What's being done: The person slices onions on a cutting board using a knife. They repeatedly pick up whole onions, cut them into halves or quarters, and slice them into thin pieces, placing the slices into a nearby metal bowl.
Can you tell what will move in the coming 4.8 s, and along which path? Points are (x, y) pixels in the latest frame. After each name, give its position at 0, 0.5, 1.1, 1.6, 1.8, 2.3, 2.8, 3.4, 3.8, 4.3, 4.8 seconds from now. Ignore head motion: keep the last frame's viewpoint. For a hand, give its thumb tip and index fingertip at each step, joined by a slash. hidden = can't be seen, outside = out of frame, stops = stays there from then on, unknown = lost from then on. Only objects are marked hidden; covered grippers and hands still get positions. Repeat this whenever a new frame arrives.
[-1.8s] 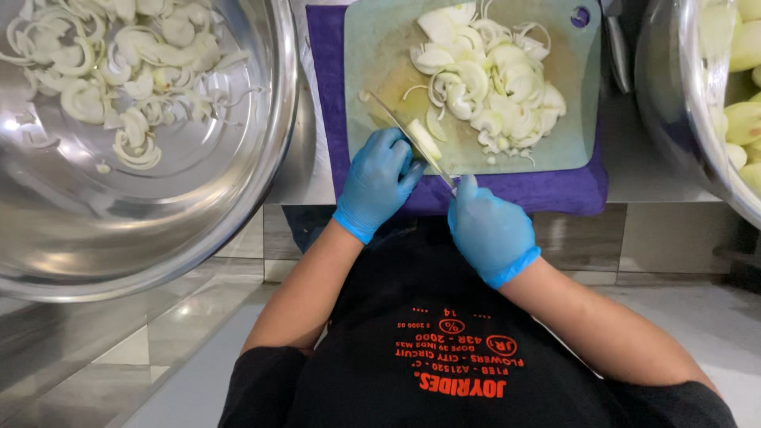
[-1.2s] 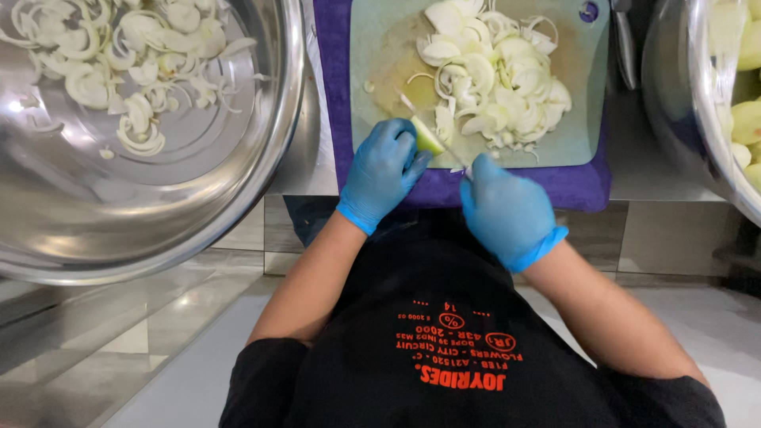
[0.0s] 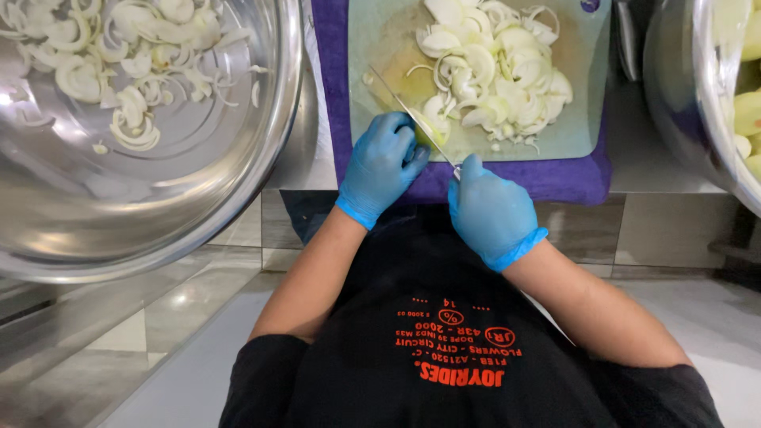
kitchen knife: (426, 133) (436, 122) (423, 140) (440, 120) (430, 135) (423, 124) (453, 120) (429, 140) (424, 126) (462, 156) (430, 137)
right hand: (454, 181)/(472, 179) (458, 161)/(475, 156) (454, 182)/(469, 185) (459, 163)/(477, 158) (458, 180)/(475, 173) (452, 169)/(467, 165) (475, 168)/(494, 162) (455, 184)/(473, 184) (453, 174)/(465, 169) (486, 194)/(503, 187) (458, 182)/(475, 180)

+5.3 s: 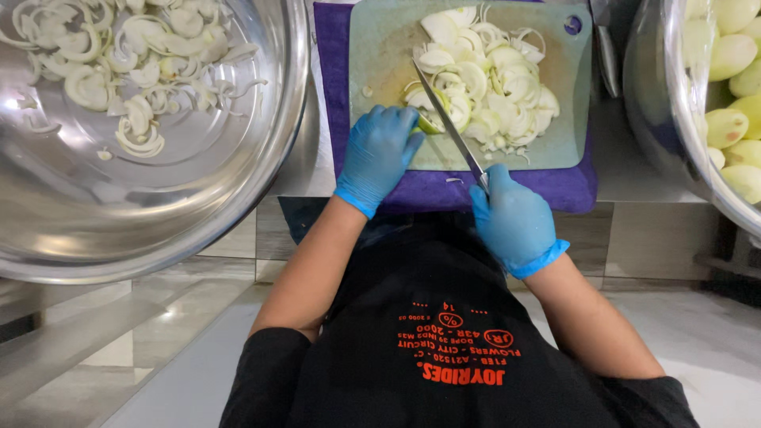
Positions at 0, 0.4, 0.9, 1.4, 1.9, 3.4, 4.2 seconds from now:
kitchen knife: (455, 133) (516, 118) (453, 153) (443, 170) (422, 154) (375, 150) (381, 155)
greenish onion half: (424, 124) (430, 97) (409, 136) (412, 134) (406, 133) hidden hidden
small white onion piece: hidden hidden hidden hidden hidden outside (311, 176)
left hand: (424, 138)/(415, 121) (446, 105)/(439, 85) (415, 145)/(404, 146) (422, 143)/(414, 146) (415, 142)/(409, 146) outside (319, 178)/(313, 153)
right hand: (474, 187)/(492, 184) (513, 177)/(527, 181) (464, 202)/(478, 201) (453, 219)/(464, 223) (438, 193)/(451, 189) (409, 179)/(423, 171) (417, 179)/(426, 171)

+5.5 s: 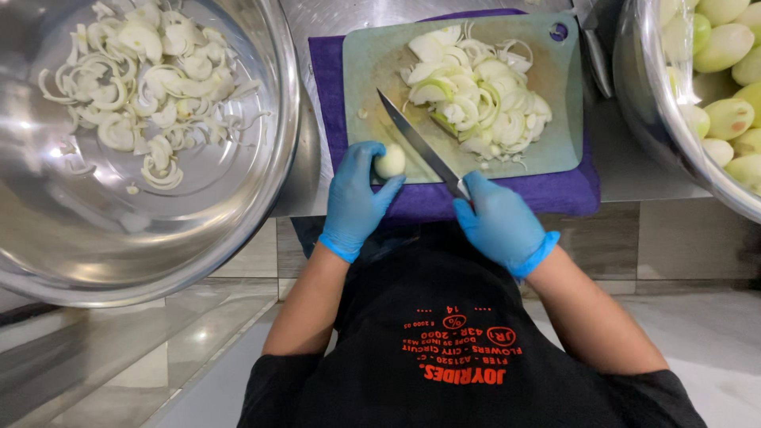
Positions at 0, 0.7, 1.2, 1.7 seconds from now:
kitchen knife: (428, 152) (399, 143) (396, 143) (389, 143)
right hand: (457, 201)/(469, 191) (428, 193)/(439, 190) (424, 189)/(437, 188) (420, 186)/(428, 181)

